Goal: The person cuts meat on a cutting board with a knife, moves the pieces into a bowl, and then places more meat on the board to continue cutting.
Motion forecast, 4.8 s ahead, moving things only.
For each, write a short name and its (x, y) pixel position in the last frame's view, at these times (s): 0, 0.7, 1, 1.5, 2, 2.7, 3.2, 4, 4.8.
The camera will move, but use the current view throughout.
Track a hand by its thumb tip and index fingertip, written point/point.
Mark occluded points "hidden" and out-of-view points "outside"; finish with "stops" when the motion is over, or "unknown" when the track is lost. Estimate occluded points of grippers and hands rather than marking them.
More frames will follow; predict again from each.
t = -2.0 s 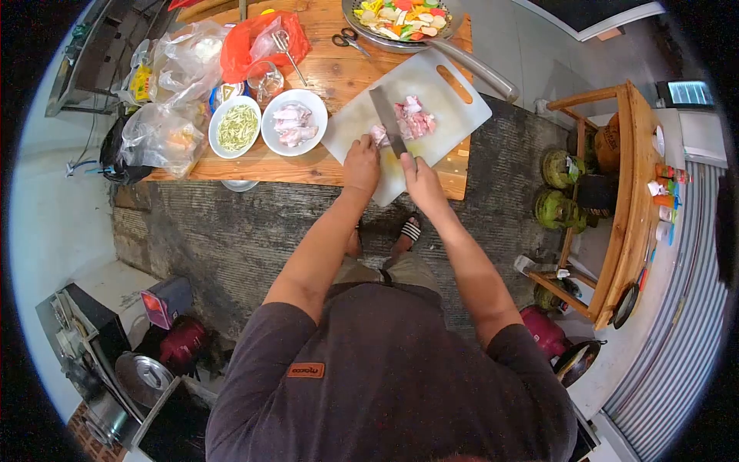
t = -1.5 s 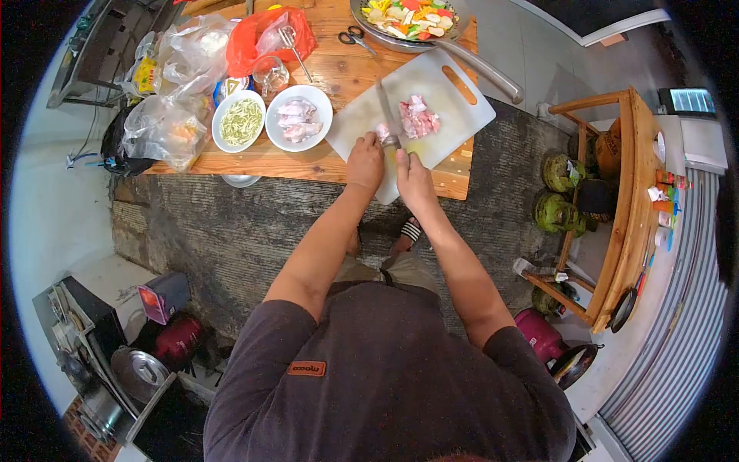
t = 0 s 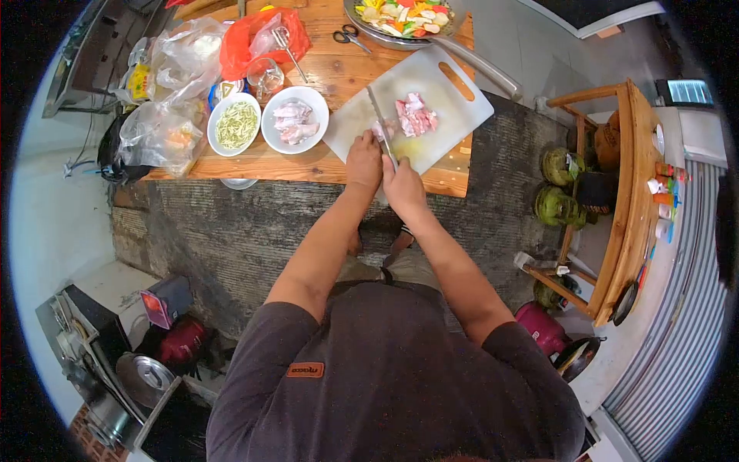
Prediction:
steel cleaver knife: (381, 125) (408, 127) (430, 158) (426, 156) (388, 132) stops
left hand: (376, 152)/(375, 142) (374, 149)/(371, 142) (374, 149)/(369, 143) (379, 129)/(373, 137) (370, 140)/(365, 133) stops
right hand: (387, 160)/(400, 169) (415, 165)/(412, 177) (439, 195)/(432, 215) (438, 192)/(431, 212) (404, 170)/(409, 177) (398, 161)/(407, 168) (398, 158)/(405, 168) stops

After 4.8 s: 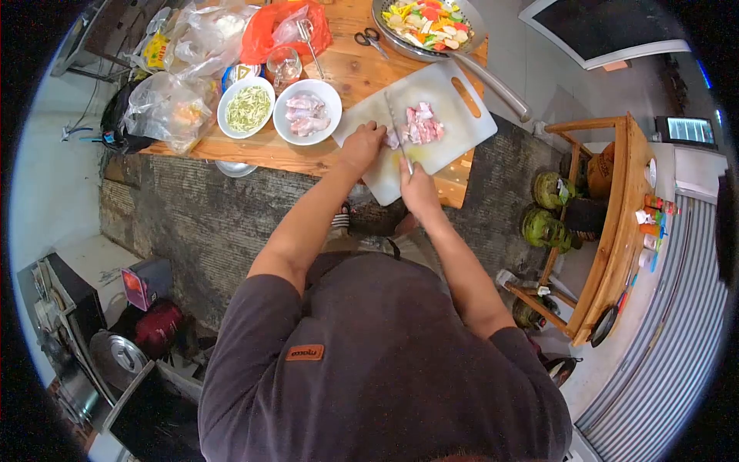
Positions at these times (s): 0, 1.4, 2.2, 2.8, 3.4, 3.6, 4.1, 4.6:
steel cleaver knife: (396, 132) (398, 126) (395, 127) (402, 123) (399, 132) (396, 126) (418, 100) (407, 105)
right hand: (403, 158)/(409, 168) (403, 154)/(410, 169) (399, 158)/(407, 169) (411, 153)/(414, 165) (402, 163)/(410, 176) (401, 158)/(408, 171) (421, 145)/(419, 156) (411, 142)/(413, 156)

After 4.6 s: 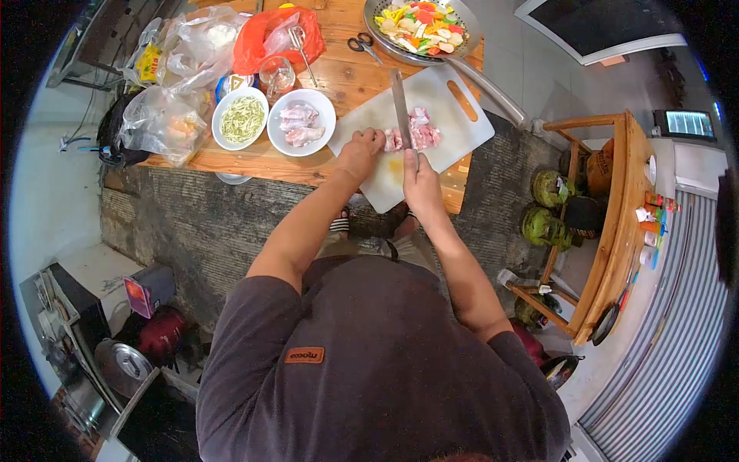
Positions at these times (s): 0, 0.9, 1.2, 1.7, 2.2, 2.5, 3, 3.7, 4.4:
steel cleaver knife: (402, 114) (393, 128) (390, 124) (388, 129) (407, 133) (408, 133) (409, 139) (387, 141) (380, 138)
raw chicken wing piece: (393, 140) (391, 139) (390, 138) (389, 142) (389, 139) (376, 142) (384, 143) (377, 145) (375, 145)
left hand: (371, 153)/(376, 135) (373, 152)/(379, 134) (373, 151)/(378, 135) (373, 150)/(378, 135) (372, 146)/(374, 133) (361, 151)/(360, 143) (373, 144)/(370, 134) (369, 145)/(364, 138) (369, 145)/(364, 139)
right hand: (406, 153)/(408, 166) (395, 154)/(403, 171) (394, 154)/(404, 167) (395, 159)/(410, 169) (417, 162)/(429, 172) (418, 161)/(427, 172) (421, 174)/(421, 189) (394, 178)/(404, 182) (389, 174)/(400, 180)

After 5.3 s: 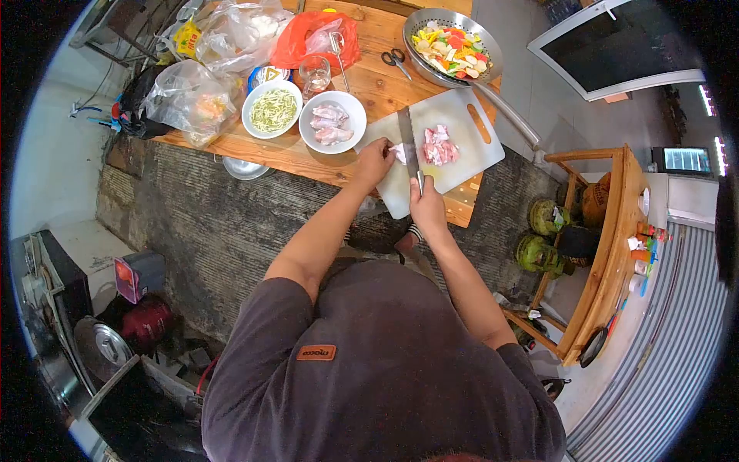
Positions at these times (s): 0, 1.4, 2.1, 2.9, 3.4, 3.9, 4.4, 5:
steel cleaver knife: (409, 146) (409, 143) (423, 127) (417, 147) (423, 158) (432, 174) (430, 174) (422, 162)
right hand: (413, 180)/(421, 185) (412, 174)/(421, 181) (423, 167)/(430, 172) (424, 182)/(430, 188) (426, 198)/(432, 199) (433, 214)/(439, 211) (431, 215)/(436, 213) (426, 204)/(431, 201)

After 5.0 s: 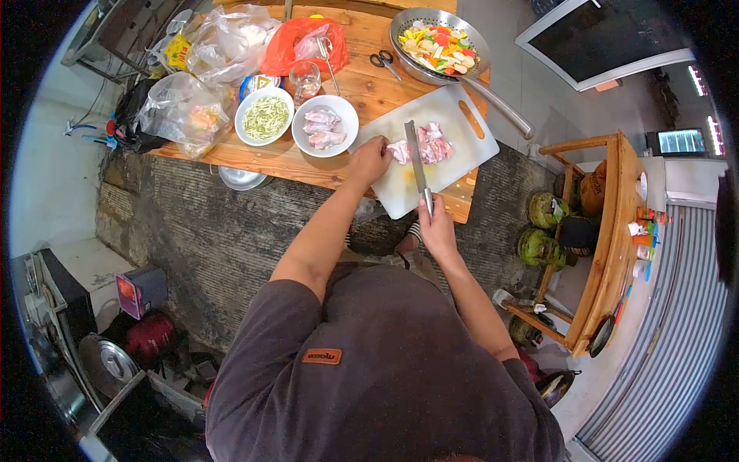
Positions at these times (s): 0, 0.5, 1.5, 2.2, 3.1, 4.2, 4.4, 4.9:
steel cleaver knife: (416, 159) (403, 146) stops
right hand: (422, 201)/(428, 198) (411, 181)/(419, 180) (409, 176)/(417, 179) stops

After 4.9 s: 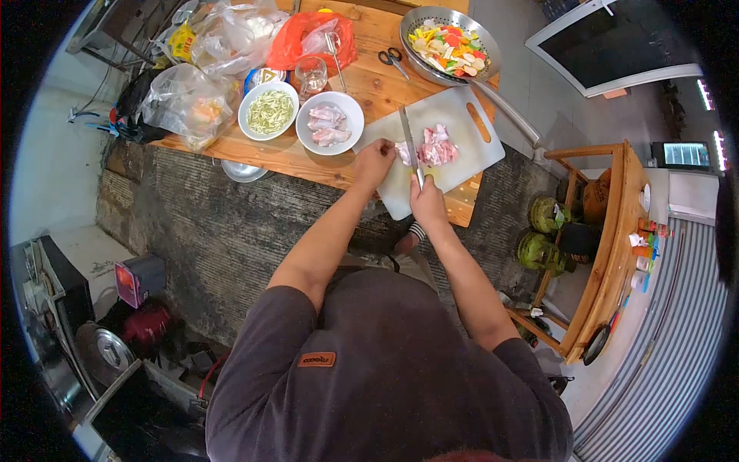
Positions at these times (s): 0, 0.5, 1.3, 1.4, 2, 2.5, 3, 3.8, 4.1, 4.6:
steel cleaver knife: (410, 143) (420, 136) (412, 141) (414, 141) (414, 134) (419, 143) (416, 139) (417, 139) (419, 139) (433, 133)
left hand: (397, 149)/(389, 146) (399, 148)/(392, 144) (404, 146)/(399, 140) (403, 148)/(397, 145) (398, 150)/(403, 142) (401, 150)/(408, 141) (401, 146)/(406, 137) stops
right hand: (413, 177)/(422, 185) (428, 166)/(426, 182) (417, 173)/(421, 186) (419, 171)/(422, 185) (419, 163)/(421, 175) (425, 171)/(423, 185) (420, 168)/(421, 185) (419, 170)/(421, 188) (420, 167)/(421, 185) (438, 172)/(436, 177)

